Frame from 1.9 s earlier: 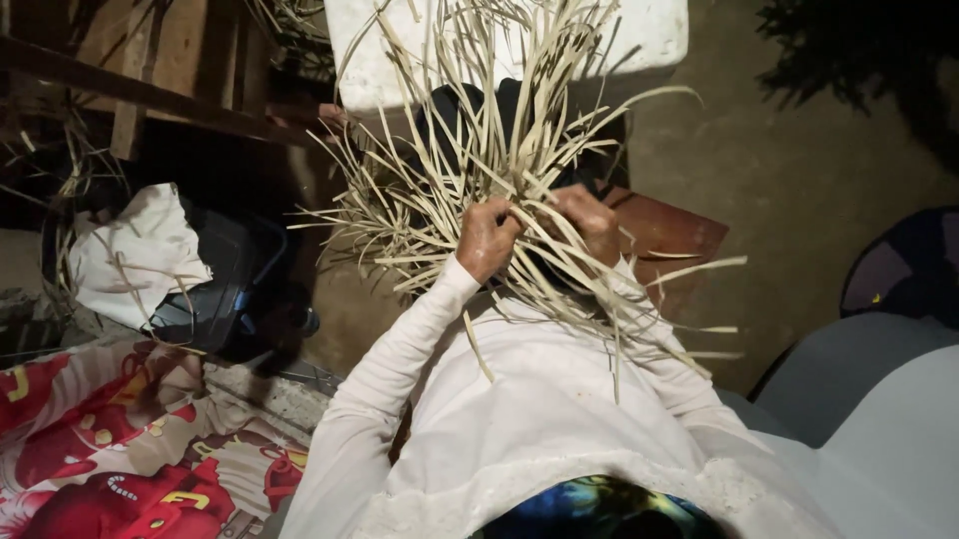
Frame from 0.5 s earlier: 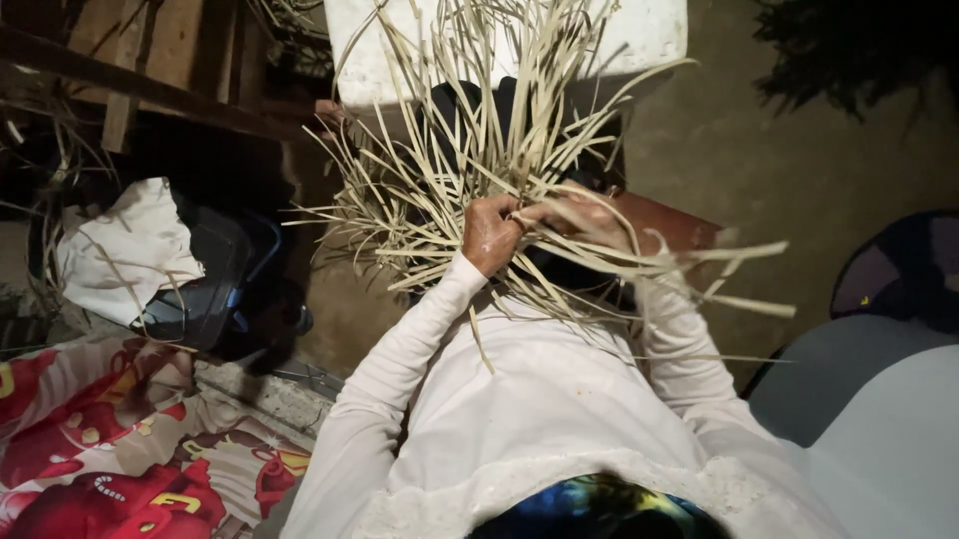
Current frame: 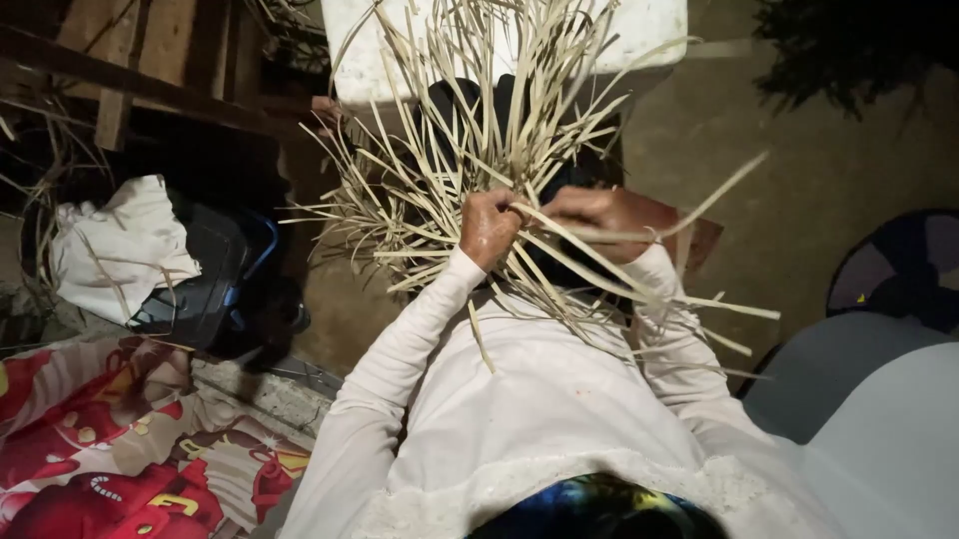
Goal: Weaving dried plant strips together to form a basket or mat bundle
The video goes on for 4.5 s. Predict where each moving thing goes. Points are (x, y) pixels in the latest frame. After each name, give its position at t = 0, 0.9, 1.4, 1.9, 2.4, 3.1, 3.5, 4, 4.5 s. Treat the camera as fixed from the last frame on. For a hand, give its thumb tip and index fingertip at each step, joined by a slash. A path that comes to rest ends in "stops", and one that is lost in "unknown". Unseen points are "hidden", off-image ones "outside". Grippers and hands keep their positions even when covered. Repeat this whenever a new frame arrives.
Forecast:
left hand: (530, 212)/(531, 212) (536, 207)/(528, 207) (533, 212)/(531, 220) (534, 212)/(513, 229) (517, 222)/(495, 237) (506, 224)/(501, 239) (497, 220)/(494, 232) (507, 219)/(502, 231) (507, 221)/(504, 235)
right hand: (556, 220)/(542, 216) (540, 197)/(547, 202) (542, 222)/(542, 221) (469, 293)/(466, 285) (558, 214)/(544, 213) (528, 243)/(521, 231) (582, 185)/(595, 154) (538, 220)/(543, 187) (509, 227)/(511, 217)

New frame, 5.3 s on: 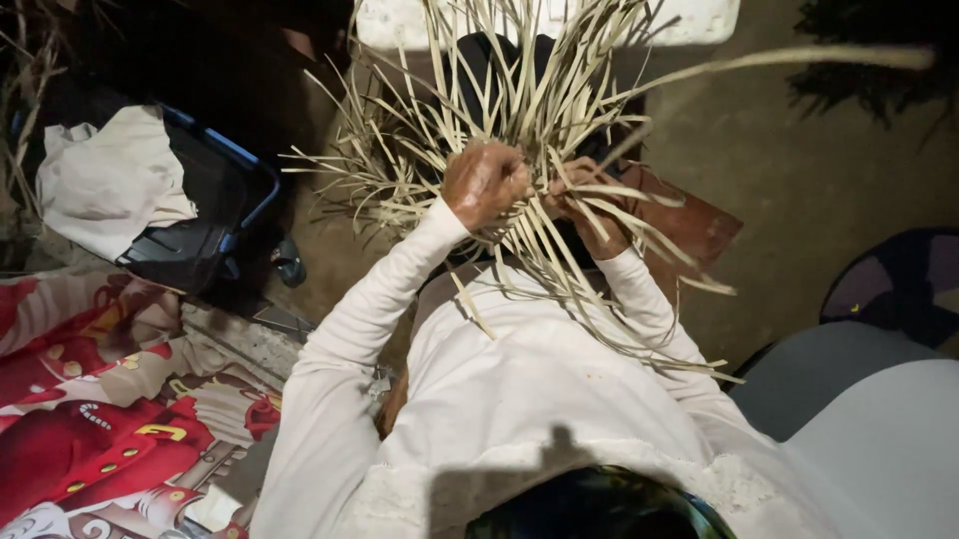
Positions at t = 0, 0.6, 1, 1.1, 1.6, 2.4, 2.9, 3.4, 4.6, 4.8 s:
partly woven bundle of dried plant strips: (502, 142) (505, 155) (511, 158) (513, 157) (516, 160) (515, 155) (513, 151) (510, 159) stops
left hand: (524, 181)/(518, 184) (533, 198)/(532, 203) (540, 201)/(539, 206) (537, 202)/(538, 205) (547, 204)/(538, 216) (552, 187)/(532, 207) (529, 193)/(530, 191) (538, 203)/(538, 191) (535, 194)/(526, 201) (535, 192)/(520, 205)
right hand: (547, 197)/(555, 198) (552, 188)/(560, 165) (553, 184)/(550, 179) (570, 212)/(569, 189) (543, 186)/(548, 186) (570, 218)/(564, 199) (586, 187)/(568, 168) (566, 199)/(559, 170) (720, 227)/(752, 194) (588, 202)/(577, 190)

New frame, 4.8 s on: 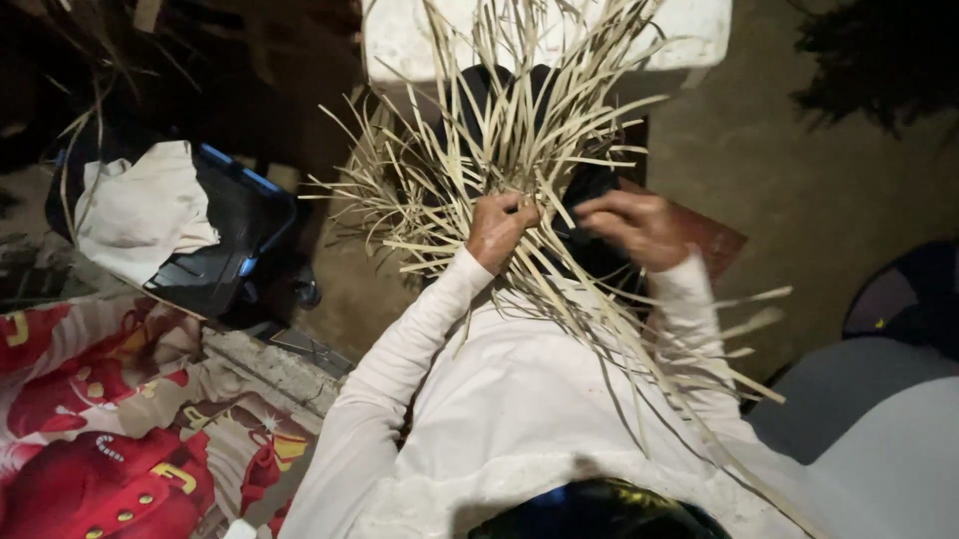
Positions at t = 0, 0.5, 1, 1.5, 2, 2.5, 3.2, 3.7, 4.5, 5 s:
partly woven bundle of dried plant strips: (512, 177) (524, 180) (526, 181) (525, 180) (526, 180) (527, 181) (529, 161) (533, 162) (528, 165) (528, 171)
left hand: (543, 211)/(530, 224) (556, 212)/(543, 227) (557, 216)/(547, 226) (554, 212)/(549, 226) (564, 219)/(544, 233) (558, 221)/(545, 230) (555, 177)/(546, 189) (551, 180)/(549, 184) (418, 158)/(375, 132) (473, 187)/(485, 177)
right hand: (596, 221)/(585, 209) (562, 200)/(562, 206) (561, 206)/(565, 211) (589, 192)/(584, 198) (587, 195)/(584, 209) (555, 226)/(561, 227) (521, 299)/(497, 260) (549, 253)/(568, 216) (548, 253)/(552, 216) (546, 256)/(551, 220)

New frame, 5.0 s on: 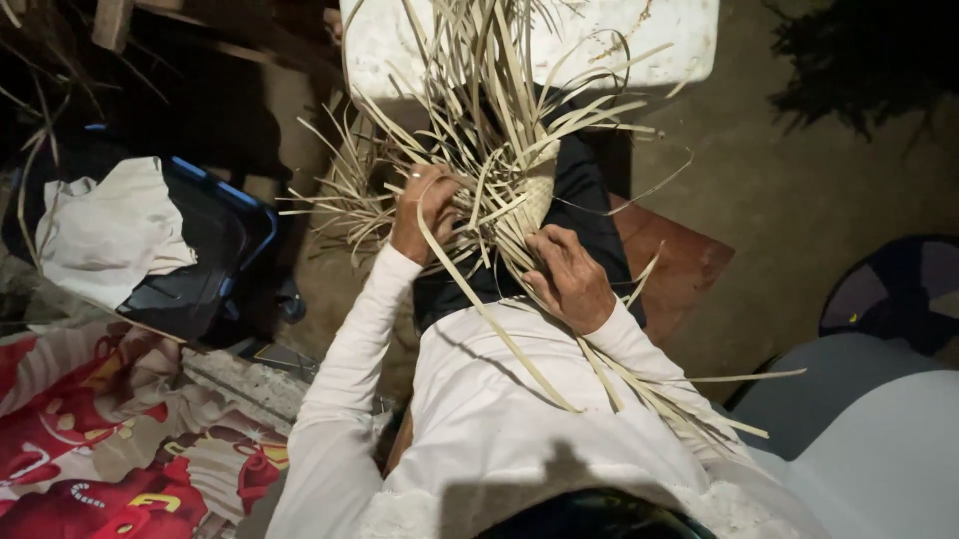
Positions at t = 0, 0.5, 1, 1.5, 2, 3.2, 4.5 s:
left hand: (448, 199)/(459, 189) (482, 227)/(515, 192) (510, 178)/(535, 156) (388, 158)/(365, 155) (448, 227)/(440, 233) (511, 216)/(508, 222) (520, 220)/(528, 214)
right hand: (524, 270)/(527, 234) (531, 273)/(534, 240) (533, 274)/(533, 243) (535, 265)/(535, 231) (527, 260)/(526, 226) (534, 225)/(530, 209) (547, 251)/(526, 230)

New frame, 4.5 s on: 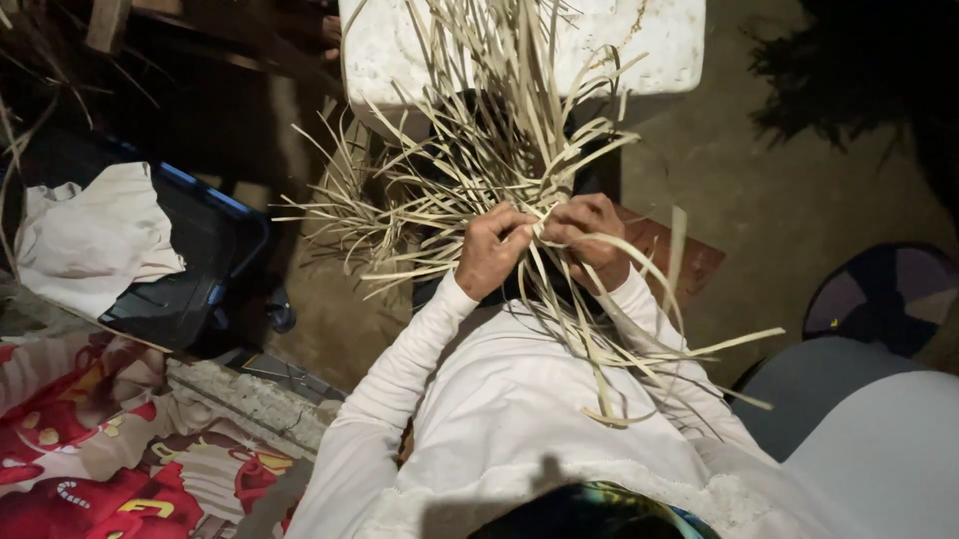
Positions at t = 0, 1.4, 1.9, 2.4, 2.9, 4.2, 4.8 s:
right hand: (561, 258)/(538, 238) (555, 246)/(553, 234) (546, 214)/(543, 197) (551, 238)/(554, 226) (549, 209)/(545, 203) (564, 231)/(562, 225) (556, 205)/(549, 200)

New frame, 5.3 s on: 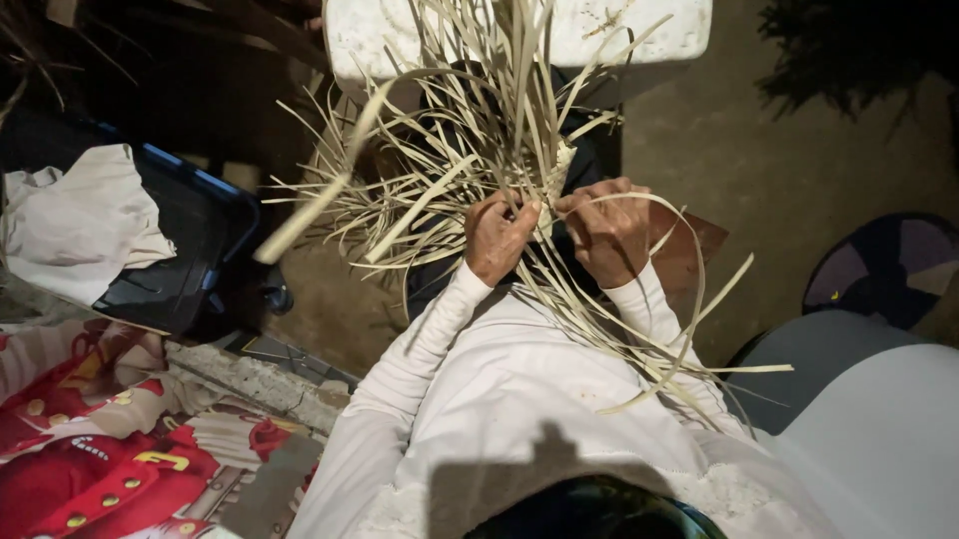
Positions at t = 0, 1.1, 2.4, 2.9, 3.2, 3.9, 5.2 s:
left hand: (536, 203)/(529, 212) (540, 205)/(532, 221) (546, 208)/(538, 208) (547, 204)/(541, 204) (547, 206)/(539, 207) (557, 199)/(550, 202) (552, 207)/(546, 198)
right hand: (567, 207)/(563, 207) (649, 308)/(601, 313) (563, 185)/(569, 184) (571, 191)/(578, 196) (568, 192)/(569, 190) (571, 188)/(577, 191) (577, 179)/(583, 185)

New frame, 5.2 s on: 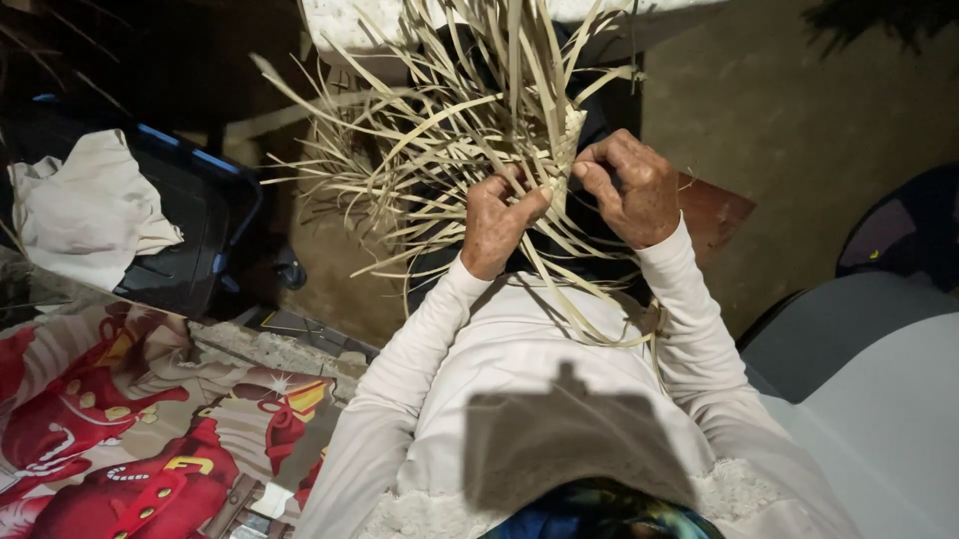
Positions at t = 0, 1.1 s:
right hand: (576, 162)/(583, 168) (562, 184)/(544, 151)

